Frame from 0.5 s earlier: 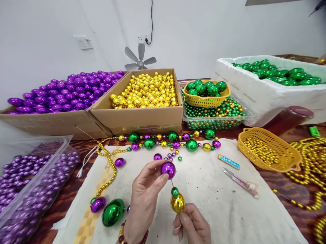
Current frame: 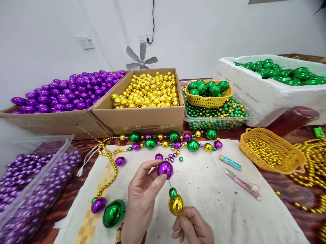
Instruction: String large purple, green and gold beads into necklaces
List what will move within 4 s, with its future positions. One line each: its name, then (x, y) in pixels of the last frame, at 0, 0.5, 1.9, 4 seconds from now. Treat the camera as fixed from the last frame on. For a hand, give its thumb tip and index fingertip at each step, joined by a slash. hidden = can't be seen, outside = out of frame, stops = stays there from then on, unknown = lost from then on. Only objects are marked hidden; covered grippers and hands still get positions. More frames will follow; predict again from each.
left hand: (164, 175)/(161, 163) (164, 174)/(163, 162) (165, 170)/(162, 156) (165, 174)/(164, 163)

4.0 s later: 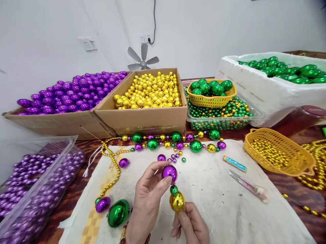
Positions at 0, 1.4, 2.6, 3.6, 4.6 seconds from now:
large purple bead: (170, 174) (206, 185) (167, 193) (180, 202) (180, 202)
long beading needle: (173, 185) (217, 178) hidden (208, 190) (212, 200)
unfinished bead necklace: (119, 213) (131, 215) (125, 204) (132, 215) (132, 215)
large gold bead: (177, 201) (193, 200) hidden hidden (158, 211)
small green bead: (174, 190) (197, 192) hidden hidden hidden
small gold bead: hidden hidden hidden (189, 161) (210, 189)
left hand: (168, 176)/(168, 165) (207, 177)/(209, 184) (169, 193)/(175, 181) (187, 159)/(191, 155) (206, 178)/(210, 181)
right hand: (181, 209)/(176, 219) (228, 170)/(224, 172) outside (227, 219)/(217, 213) (225, 217)/(211, 203)

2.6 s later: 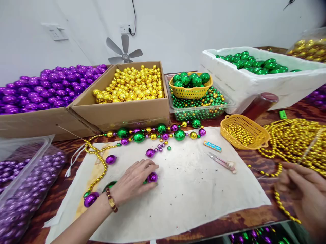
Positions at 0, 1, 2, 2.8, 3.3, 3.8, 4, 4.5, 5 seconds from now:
large purple bead: (152, 178) (158, 181) stops
long beading needle: hidden (187, 170) (191, 177) hidden hidden (212, 154) (218, 150) (199, 151) (195, 156)
unfinished bead necklace: (109, 189) (125, 182) stops
small gold bead: hidden (169, 147) (186, 167) hidden hidden (203, 171) hidden hidden hidden
large green bead: hidden hidden hidden hidden hidden hidden (204, 151) (188, 159) (182, 157)
left hand: (154, 177)/(159, 167) (168, 145)/(172, 142) (183, 159)/(187, 161) (204, 114)/(205, 117) (200, 82)/(198, 73) unknown
right hand: (280, 174)/(280, 164) (201, 189)/(195, 187) (199, 187)/(190, 180) unknown

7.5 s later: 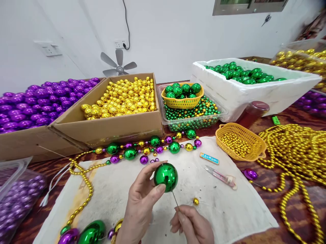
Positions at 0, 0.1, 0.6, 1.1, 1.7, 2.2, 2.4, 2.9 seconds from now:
long beading needle: (174, 197) (174, 195) (178, 173) (179, 172) (177, 172) (174, 177) (170, 179) (169, 181)
large green bead: (166, 177) (168, 178) (180, 194) (186, 190) (188, 191) (185, 194) (182, 198) (181, 200)
small purple bead: hidden hidden hidden hidden hidden (160, 157) (161, 162) (159, 165)
left hand: (162, 182)/(159, 164) (164, 185)/(161, 166) (181, 201)/(175, 175) (164, 164)/(165, 166) (161, 158)/(163, 158) (161, 156)/(163, 154) (159, 160)/(163, 157) (157, 161)/(163, 158)
right hand: (180, 212)/(174, 214) (179, 209)/(173, 211) (187, 209)/(183, 213) (191, 206)/(189, 211) (192, 206)/(189, 213) (191, 209)/(189, 219) (190, 214)/(188, 225) (191, 215)/(190, 228)

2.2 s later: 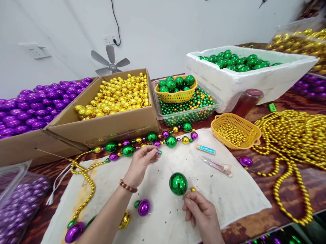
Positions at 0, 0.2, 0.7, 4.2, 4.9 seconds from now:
long beading needle: (171, 169) (166, 172) (166, 173) hidden (186, 176)
large green bead: (178, 184) (173, 188) (171, 190) (145, 202) (145, 202)
small purple bead: (156, 152) (156, 156) (155, 159) (163, 198) (163, 198)
large gold bead: hidden hidden hidden (150, 137) (172, 159)
left hand: (157, 150)/(159, 148) (154, 155)/(158, 151) (152, 156)/(158, 152) (146, 136)/(152, 128) (174, 164)/(173, 153)
right hand: (187, 197)/(186, 206) (186, 202)/(185, 212) (187, 203)/(187, 214) unknown

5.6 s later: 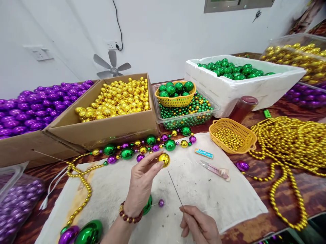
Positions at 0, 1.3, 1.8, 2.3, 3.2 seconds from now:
long beading needle: (176, 189) (172, 188) (174, 191) (172, 193) (169, 160)
large gold bead: (164, 160) (160, 160) (169, 171) (163, 169) (173, 178)
left hand: (162, 163)/(161, 153) (154, 157)/(159, 150) (165, 175)/(165, 161) (157, 170)/(161, 160) (170, 178)/(172, 168)
right hand: (187, 214)/(179, 212) (185, 212)/(176, 212) (181, 208)/(173, 208) (178, 209)/(172, 213) (179, 196)/(172, 190)

